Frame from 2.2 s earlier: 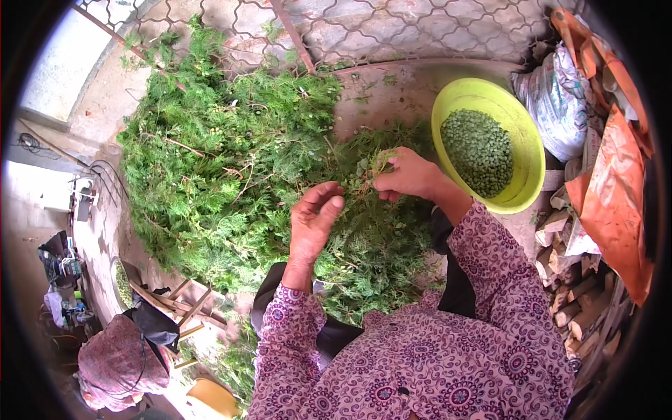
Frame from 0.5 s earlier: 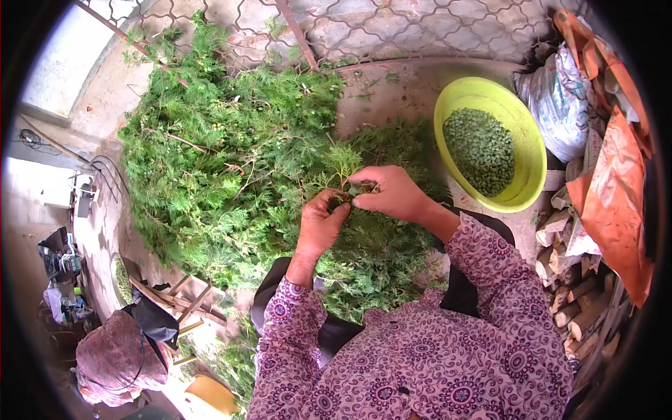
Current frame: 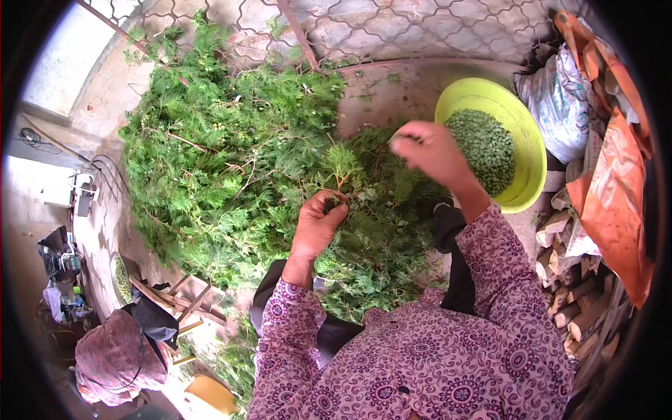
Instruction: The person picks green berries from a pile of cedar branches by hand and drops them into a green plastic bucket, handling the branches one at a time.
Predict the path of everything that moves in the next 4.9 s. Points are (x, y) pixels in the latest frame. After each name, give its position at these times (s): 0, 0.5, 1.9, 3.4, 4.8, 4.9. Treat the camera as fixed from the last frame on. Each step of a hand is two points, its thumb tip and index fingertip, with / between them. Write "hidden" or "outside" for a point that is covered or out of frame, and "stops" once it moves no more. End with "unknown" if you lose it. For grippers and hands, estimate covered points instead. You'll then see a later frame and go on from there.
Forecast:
cedar branch with berries: (341, 184) (335, 184) (344, 185) (336, 200) (351, 200) (350, 201)
left hand: (347, 208)/(347, 202) (340, 200)/(338, 192) (347, 206)/(348, 200) (328, 211)/(328, 202) (344, 211)/(343, 203) (344, 211)/(343, 204)
right hand: (397, 145)/(396, 143) (434, 135)/(434, 131) (359, 212)/(348, 193) (460, 121)/(460, 105) (369, 189)/(358, 197) (370, 190)/(358, 196)

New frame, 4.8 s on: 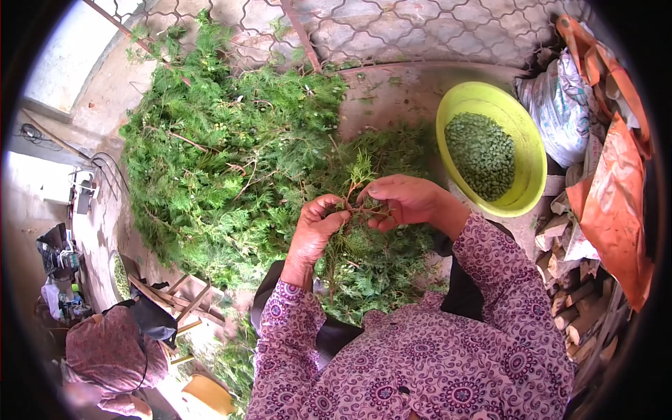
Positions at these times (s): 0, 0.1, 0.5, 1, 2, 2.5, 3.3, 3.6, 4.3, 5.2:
cedar branch with berries: (353, 203) (352, 203) (354, 202) (319, 199) (304, 193) (175, 301) hidden hidden hidden hidden
cedar branch with berries: hidden hidden hidden hidden hidden hidden hidden (382, 238) (399, 248) (365, 228)
left hand: (346, 213)/(346, 206) (346, 214)/(346, 207) (349, 213)/(348, 206) (318, 202)/(317, 196) (309, 203)/(302, 200) (179, 313)/(177, 308) (226, 338)/(211, 330) (304, 257)/(293, 242) (397, 256)/(397, 219) (349, 217)/(356, 220)
right hand: (371, 192)/(360, 200) (372, 192)/(360, 199) (372, 199)/(364, 198) (411, 159)/(408, 159) (458, 197)/(462, 196) (432, 245)/(435, 242) (383, 258)/(386, 246) (388, 250)/(394, 250) (420, 217)/(409, 226) (417, 229)/(408, 222)

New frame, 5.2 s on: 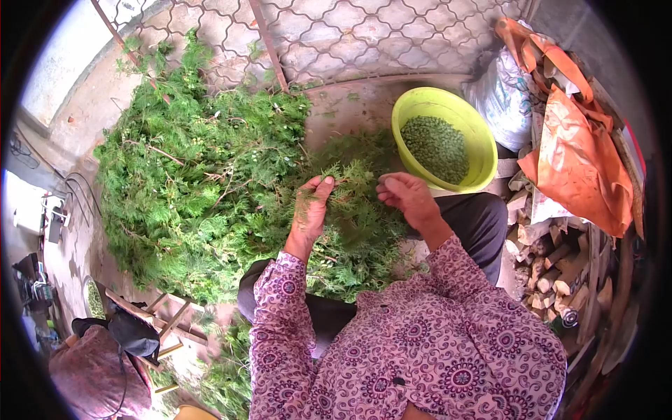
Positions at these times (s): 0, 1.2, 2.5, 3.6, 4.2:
cedar branch with berries: (344, 187) (342, 200) (331, 197) (321, 187) (316, 214)
left hand: (331, 178)/(336, 183) (341, 187)/(346, 195) (329, 187)/(331, 194) (302, 175)/(306, 175) (271, 165)/(291, 197)
right hand: (388, 181)/(380, 180) (379, 191)/(362, 193) (384, 198)/(379, 200) (434, 132)/(435, 126) (347, 216)/(336, 200)

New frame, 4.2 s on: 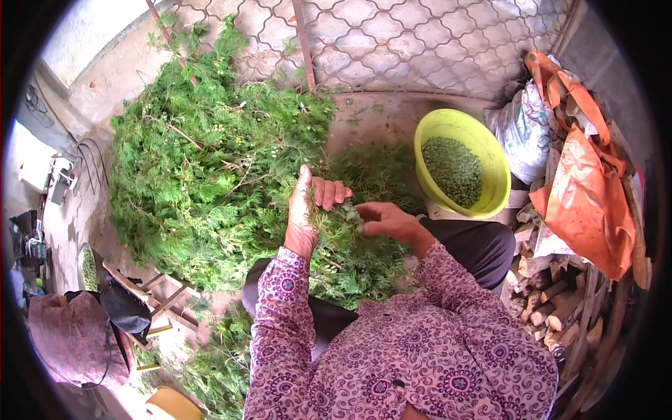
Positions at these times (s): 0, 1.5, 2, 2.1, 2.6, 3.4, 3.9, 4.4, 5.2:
cedar branch with berries: (336, 219) (344, 192) (372, 200) (373, 204) (346, 192) (338, 193) (341, 192) (338, 192) (347, 195)
left hand: (300, 165)/(316, 199) (349, 196)/(348, 184) (357, 211)/(362, 202) (360, 209)/(365, 200) (352, 194)/(349, 185) (342, 193)/(343, 196) (350, 195)/(353, 198) (350, 199)/(352, 208) (353, 205)/(359, 219)
right hand: (365, 226)/(355, 209) (375, 205)/(380, 192) (365, 207)/(372, 199) (369, 212)/(371, 213) (375, 206)/(371, 206) (378, 217)/(373, 220) (359, 207)/(364, 209) (406, 187)/(401, 187) (369, 210)/(362, 213)

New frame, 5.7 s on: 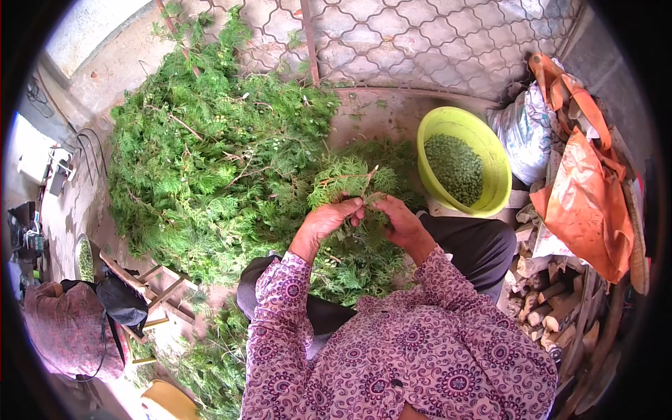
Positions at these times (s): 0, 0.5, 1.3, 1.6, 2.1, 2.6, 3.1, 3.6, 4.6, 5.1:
cedar branch with berries: (354, 189) (354, 191) (357, 192) (339, 185) (331, 207) (384, 217) (408, 215) (411, 212) (373, 224) (392, 225)
left hand: (361, 201)/(363, 211) (364, 201)/(363, 217) (367, 205)/(367, 217) (347, 190)/(350, 203) (326, 208)/(330, 212) (374, 219)/(382, 220) (410, 216)/(415, 219) (408, 222)/(409, 225) (346, 213)/(355, 220) (372, 208)/(378, 214)
right hand: (374, 203)/(364, 203) (374, 203)/(369, 206) (374, 202)/(375, 201) (397, 203)/(399, 203) (483, 161)/(489, 158) (406, 246)/(393, 236) (416, 241)/(407, 229) (423, 240)/(418, 233) (425, 218)/(419, 216) (440, 209)/(434, 209)

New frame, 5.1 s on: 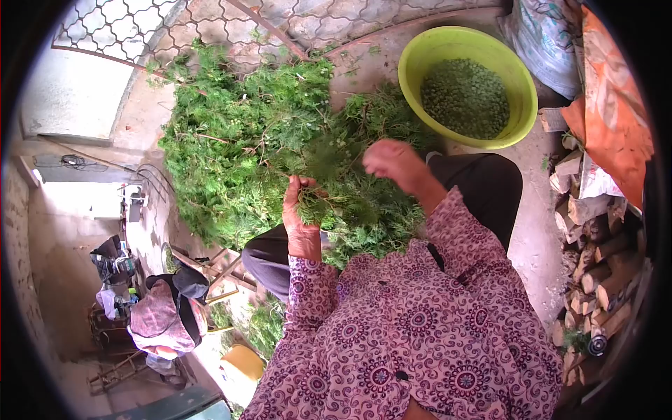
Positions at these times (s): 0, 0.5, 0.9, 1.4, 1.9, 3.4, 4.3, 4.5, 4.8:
cedar branch with berries: (320, 187) (323, 176) (317, 174) (330, 173) (327, 185) (340, 197) hidden hidden hidden
left hand: (290, 177)/(299, 181) (309, 184)/(321, 178) (322, 187)/(321, 182) (331, 182)/(331, 177) (307, 186)/(313, 183) (327, 195)/(336, 189) (261, 345)/(254, 349) (236, 300)/(242, 299) (161, 383)/(166, 377)
right hand: (370, 159)/(369, 159) (353, 195)/(354, 187) (347, 197)/(345, 191) (344, 198)/(348, 188) (343, 207)/(342, 203) (344, 209)/(347, 214) (418, 125)/(416, 129) (412, 136)/(411, 139) (412, 153)/(410, 164)

